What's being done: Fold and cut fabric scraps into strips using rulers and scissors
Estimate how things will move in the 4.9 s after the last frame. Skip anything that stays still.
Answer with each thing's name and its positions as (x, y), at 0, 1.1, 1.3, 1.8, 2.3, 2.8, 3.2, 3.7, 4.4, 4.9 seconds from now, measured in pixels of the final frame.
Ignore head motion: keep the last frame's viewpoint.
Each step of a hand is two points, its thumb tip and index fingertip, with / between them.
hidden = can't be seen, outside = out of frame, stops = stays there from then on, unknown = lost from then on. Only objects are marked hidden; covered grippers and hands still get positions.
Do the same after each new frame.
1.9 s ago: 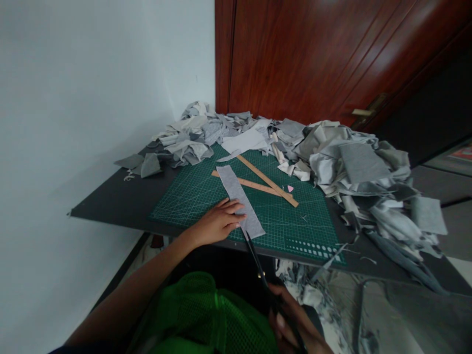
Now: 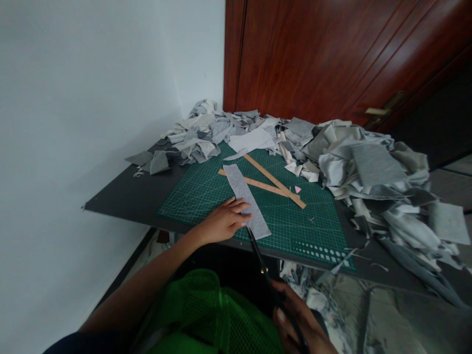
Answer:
left hand: (242, 223)/(255, 221) (241, 222)/(254, 220) (242, 223)/(254, 220) (242, 223)/(254, 220) (243, 224)/(255, 221) (243, 223)/(255, 224) (242, 223)/(255, 221) (243, 224)/(255, 222) (239, 217)/(249, 212) (239, 217)/(249, 213)

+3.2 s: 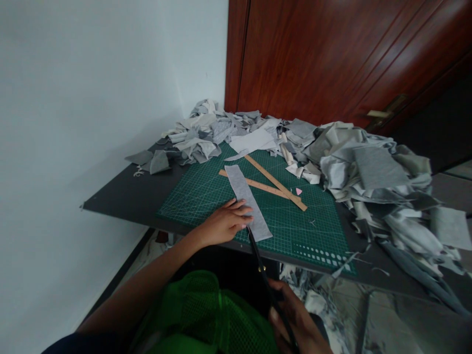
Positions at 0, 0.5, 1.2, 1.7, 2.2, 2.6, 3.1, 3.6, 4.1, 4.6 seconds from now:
left hand: (243, 225)/(255, 223) (243, 225)/(255, 224) (240, 218)/(250, 213) (240, 218)/(250, 215) (240, 219)/(250, 217) (239, 219)/(250, 217) (240, 218)/(249, 213) (240, 217)/(249, 217) (240, 218)/(249, 218) (239, 218)/(247, 220)
right hand: (270, 305)/(265, 285) (276, 300)/(268, 280) (278, 303)/(269, 282) (277, 303)/(269, 283) (282, 304)/(271, 285) (276, 293)/(268, 277) (275, 295)/(266, 276) (275, 296)/(266, 277) (273, 298)/(265, 275) (279, 297)/(268, 280)

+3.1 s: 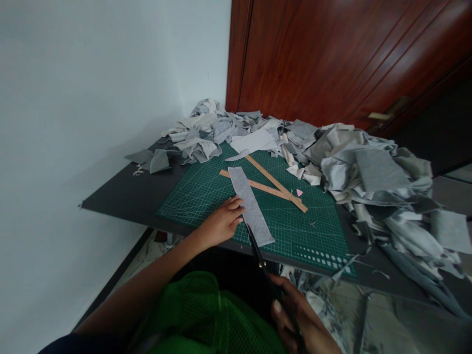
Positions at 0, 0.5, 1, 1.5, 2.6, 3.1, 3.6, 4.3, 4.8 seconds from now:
black scissors: (262, 265) (263, 266) (262, 266) (264, 268) (260, 259) (261, 260) (261, 261) (261, 258) (260, 254)
right hand: (276, 298)/(267, 278) (276, 299)/(266, 278) (274, 300)/(265, 277) (279, 299)/(269, 282) (274, 288)/(264, 272) (271, 291)/(264, 274) (273, 293)/(264, 276) (273, 290)/(265, 273) (275, 282)/(265, 269)

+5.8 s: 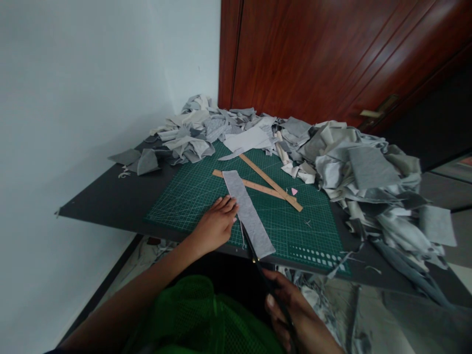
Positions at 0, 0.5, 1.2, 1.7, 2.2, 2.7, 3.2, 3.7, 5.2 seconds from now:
black scissors: (256, 261) (257, 260) (255, 258) (255, 259) (256, 260) (254, 254) (254, 253) (253, 253) (270, 260)
left hand: (232, 218)/(241, 208) (232, 219)/(242, 211) (232, 219)/(242, 212) (231, 220)/(242, 212) (232, 220)/(243, 213) (233, 219)/(243, 213) (232, 219)/(244, 213) (233, 219)/(240, 203) (160, 236)/(147, 210)
right hand: (268, 292)/(260, 275) (271, 292)/(263, 275) (269, 287)/(260, 271) (266, 290)/(259, 273) (270, 289)/(261, 275) (267, 283)/(260, 270) (265, 282)/(259, 268) (265, 282)/(258, 269) (286, 292)/(273, 277)

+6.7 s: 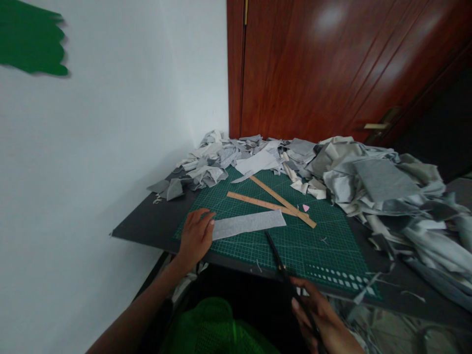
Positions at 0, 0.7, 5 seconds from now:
black scissors: (282, 268) (279, 242) (282, 316)
left hand: (212, 221)/(216, 215) (223, 245)/(240, 231) (166, 265)/(168, 269)
right hand: (294, 296)/(289, 283) (287, 263)/(283, 255) outside/(278, 330)

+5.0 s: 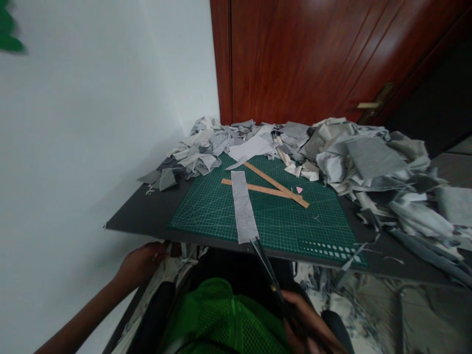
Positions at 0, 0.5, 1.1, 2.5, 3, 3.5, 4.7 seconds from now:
black scissors: (276, 287) (286, 277) (278, 279) (272, 280) (272, 280) (271, 282) (273, 286)
left hand: (164, 254)/(166, 257) (208, 244)/(208, 220) (254, 259)/(258, 235) (251, 256)/(253, 239) (252, 264)/(257, 241) (254, 266)/(257, 240) (255, 267)/(257, 240)
right hand: (304, 342)/(273, 299) (304, 316)/(287, 289) (288, 323)/(274, 296) (285, 325)/(271, 296) (280, 326)/(270, 295) (268, 326)/(266, 293) (275, 332)/(270, 300)

